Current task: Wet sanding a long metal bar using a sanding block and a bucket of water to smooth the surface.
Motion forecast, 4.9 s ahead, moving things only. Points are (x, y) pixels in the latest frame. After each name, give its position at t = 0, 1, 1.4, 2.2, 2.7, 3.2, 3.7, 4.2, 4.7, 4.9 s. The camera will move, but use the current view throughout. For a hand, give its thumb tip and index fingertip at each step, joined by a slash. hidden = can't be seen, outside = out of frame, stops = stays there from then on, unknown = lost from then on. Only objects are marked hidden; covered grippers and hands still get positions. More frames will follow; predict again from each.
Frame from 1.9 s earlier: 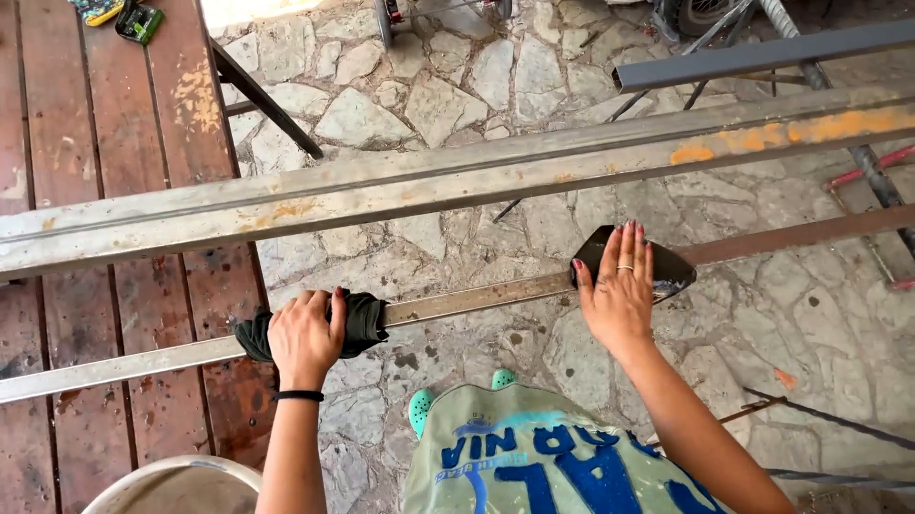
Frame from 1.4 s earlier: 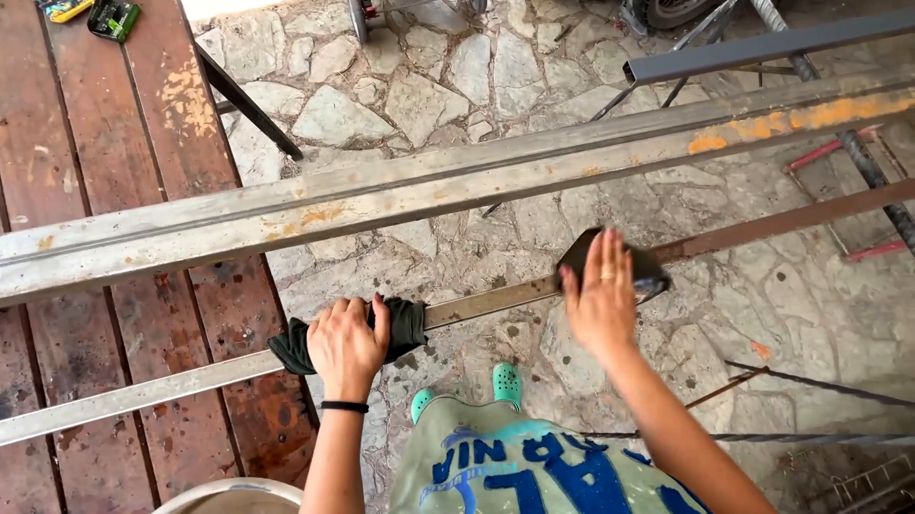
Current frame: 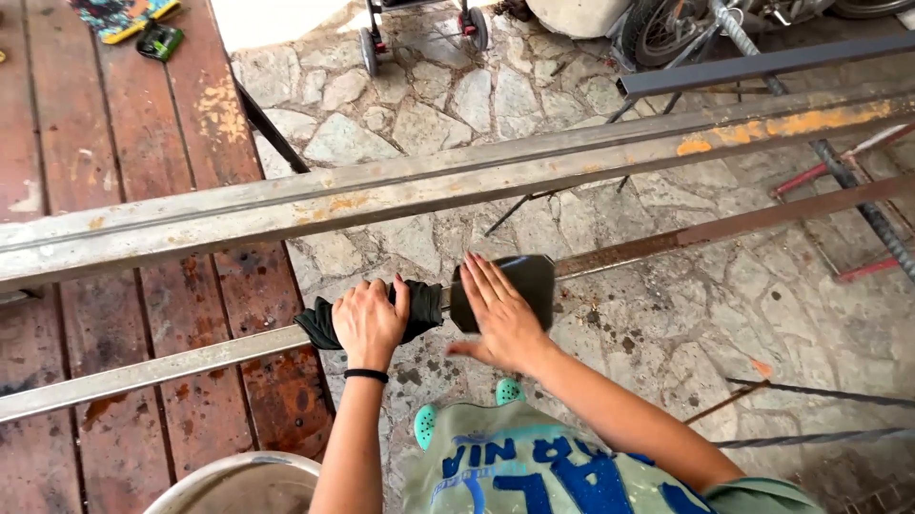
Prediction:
black sandpaper sheet: (506, 291) (602, 263) (626, 248) (615, 249) (547, 278) (561, 292) (600, 274) (614, 258) (645, 255) (587, 280)
right hand: (443, 362)/(461, 272) (528, 294)/(570, 232) (550, 276)/(596, 226) (537, 281)/(583, 222) (473, 330)/(503, 256) (494, 354)/(520, 272) (533, 329)/(570, 258) (596, 242)/(619, 218) (599, 307)/(611, 242) (542, 345)/(551, 269)

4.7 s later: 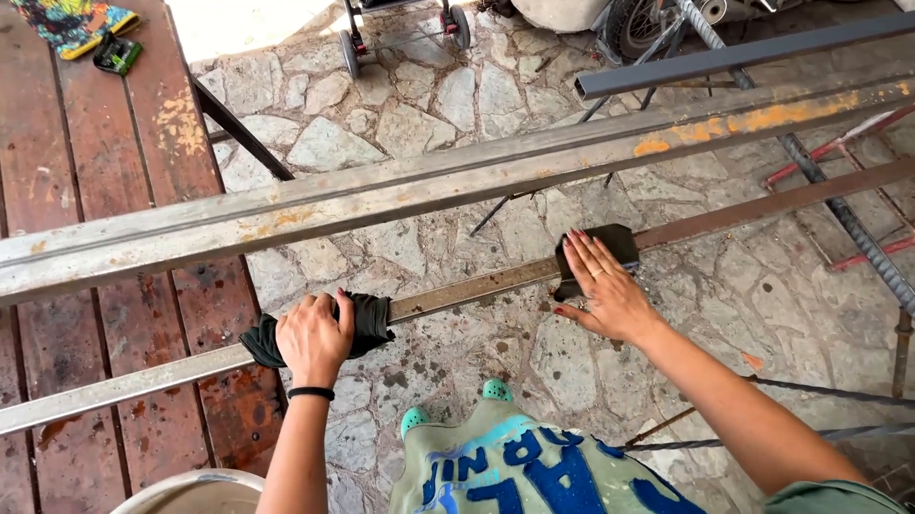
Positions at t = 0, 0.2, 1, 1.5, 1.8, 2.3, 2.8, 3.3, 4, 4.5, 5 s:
black sandpaper sheet: (596, 258) (537, 286) (573, 276) (506, 288) (488, 291) (505, 289) (456, 282) (448, 313) (485, 298) (564, 275) (559, 258)
left hand: (341, 295)/(332, 318) (339, 292)/(331, 316) (339, 293)/(333, 315) (340, 293)/(333, 316) (342, 295)/(334, 316) (345, 294)/(337, 314) (346, 292)/(337, 312) (348, 291)/(339, 312) (343, 292)/(334, 314) (378, 316)/(335, 276) (377, 338)/(351, 305)
right hand: (552, 313)/(562, 246) (493, 354)/(501, 276) (511, 329)/(550, 259) (445, 363)/(479, 278) (431, 365)/(453, 282) (447, 350)/(474, 273) (397, 355)/(420, 271) (403, 395)/(413, 304) (438, 363)/(462, 280) (504, 326)/(542, 254) (491, 311)/(527, 240)

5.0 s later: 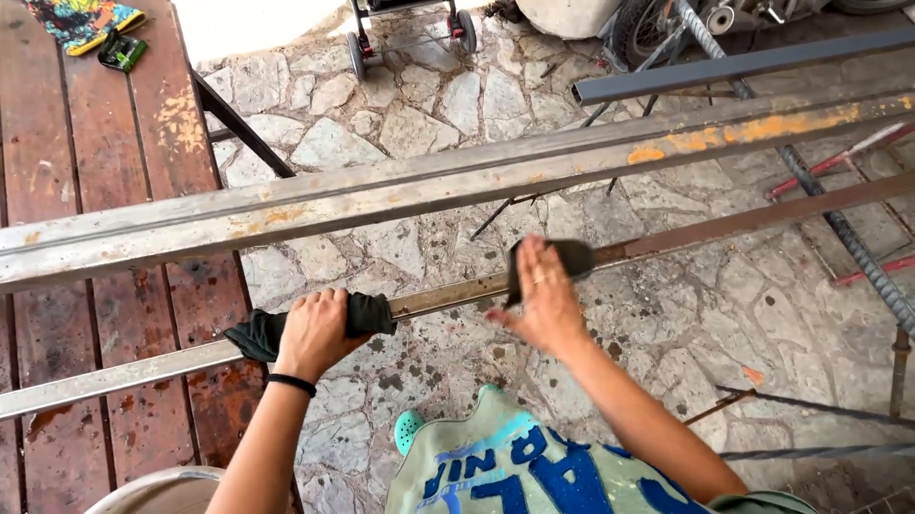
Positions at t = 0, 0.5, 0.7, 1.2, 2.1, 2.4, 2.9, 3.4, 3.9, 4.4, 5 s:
black sandpaper sheet: (549, 267) (583, 278) (543, 277) (594, 276) (561, 257) (526, 279) (525, 269) (488, 291) (541, 287) (567, 259) (590, 274)
left hand: (367, 341)/(343, 307) (386, 333)/(343, 314) (388, 339)/(344, 316) (391, 342)/(345, 319) (387, 336)/(343, 313) (392, 336)/(348, 314) (394, 340)/(351, 314) (396, 335)/(348, 312) (393, 336)/(348, 314) (390, 335)/(343, 313) (384, 334)/(340, 314)
right hand: (479, 319)/(518, 248) (519, 338)/(547, 264) (493, 344)/(508, 263) (552, 345)/(563, 266) (490, 300)/(533, 237) (475, 346)/(493, 272) (458, 311)/(498, 255) (426, 345)/(460, 269) (492, 318)/(548, 262) (492, 297)/(539, 235) (549, 313)/(584, 253)

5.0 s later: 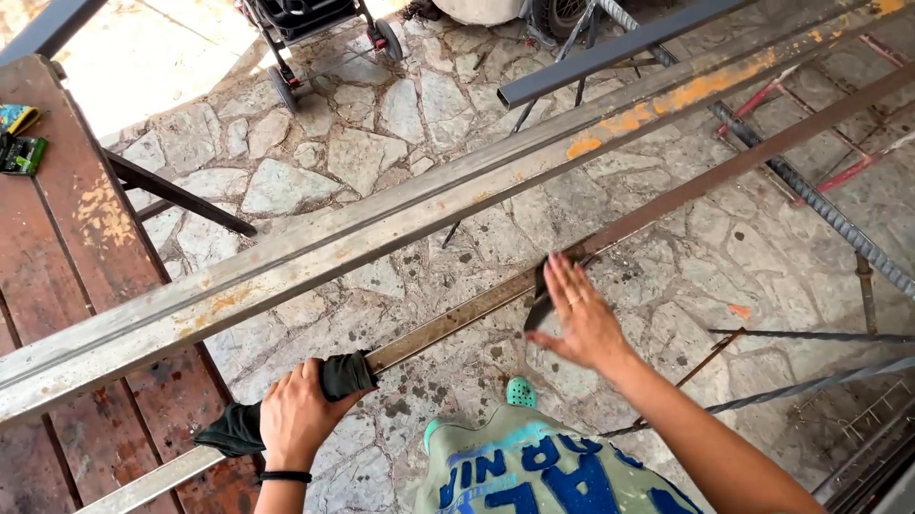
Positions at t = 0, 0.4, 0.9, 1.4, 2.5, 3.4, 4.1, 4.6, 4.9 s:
black sandpaper sheet: (555, 286) (573, 269) (527, 302) (553, 292) (543, 299) (499, 297) (507, 306) (540, 261) (530, 288)
right hand: (524, 334)/(544, 265) (525, 318)/(553, 249) (490, 366)/(498, 282) (526, 335)/(549, 262) (515, 343)/(543, 267) (446, 368)/(474, 280) (473, 344)/(508, 271) (488, 294)/(534, 233) (493, 328)/(533, 255)

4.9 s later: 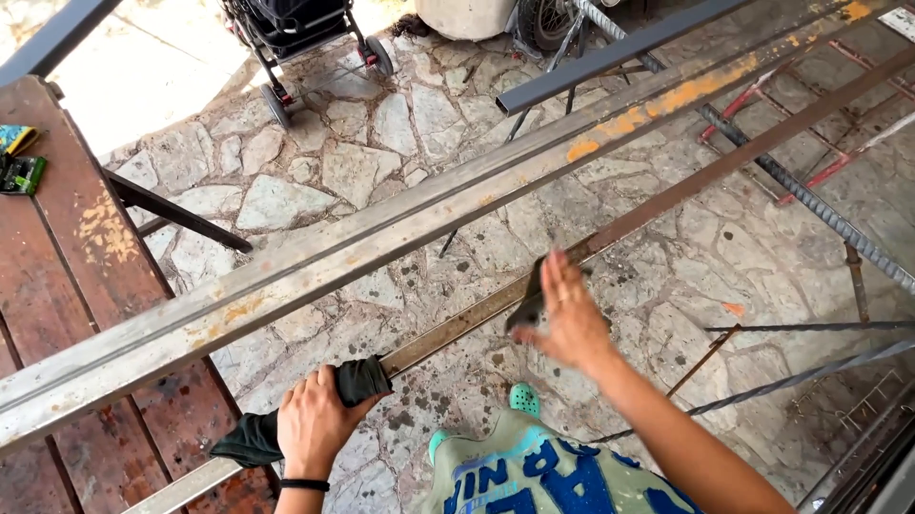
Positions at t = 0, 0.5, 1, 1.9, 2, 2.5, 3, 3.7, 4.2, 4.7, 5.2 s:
black sandpaper sheet: (540, 290) (549, 267) (519, 309) (560, 288) (560, 264) (540, 301) (567, 290) (564, 297) (546, 288) (510, 307) (516, 290)
right hand: (506, 331)/(541, 257) (496, 313)/(529, 241) (474, 371)/(487, 280) (537, 336)/(556, 257) (518, 315)/(537, 240) (502, 359)/(510, 270) (549, 337)/(558, 258) (545, 333)/(549, 262) (523, 323)/(552, 256) (497, 322)/(522, 267) (486, 290)/(523, 250)

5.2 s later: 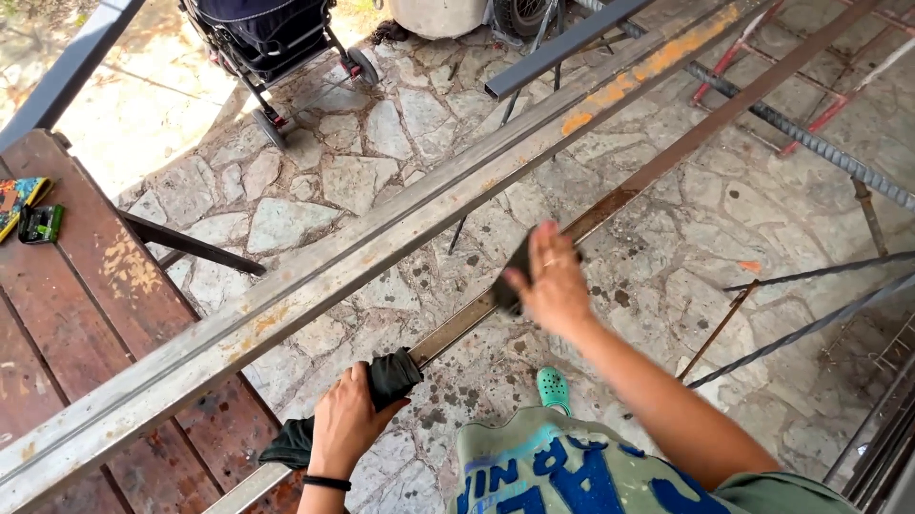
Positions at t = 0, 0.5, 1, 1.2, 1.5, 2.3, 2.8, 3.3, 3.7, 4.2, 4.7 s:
black sandpaper sheet: (530, 267) (541, 264) (554, 251) (490, 309) (571, 242) (596, 227) (573, 262) (572, 292) (557, 304) (570, 269) (633, 210)
dark green rag: (346, 407) (344, 404) (343, 407) (342, 409) (345, 413) (341, 420) (337, 418) (339, 418) (343, 418) (339, 416) (487, 302)
left hand: (409, 401)/(365, 384) (407, 395)/(366, 384) (408, 395)/(366, 382) (408, 398)/(367, 380) (408, 404)/(368, 384) (405, 405)/(362, 386) (400, 403)/(358, 386) (403, 404)/(358, 390) (402, 403)/(360, 386) (403, 403)/(360, 382) (547, 291)/(509, 273)
right hand: (501, 270)/(533, 227) (516, 256)/(547, 222) (530, 250)/(567, 212) (453, 330)/(480, 261) (534, 270)/(574, 213) (560, 267)/(595, 199) (527, 314)/(542, 232) (549, 352)/(546, 267) (544, 370)/(525, 288) (563, 322)/(561, 247) (621, 258)/(626, 192)

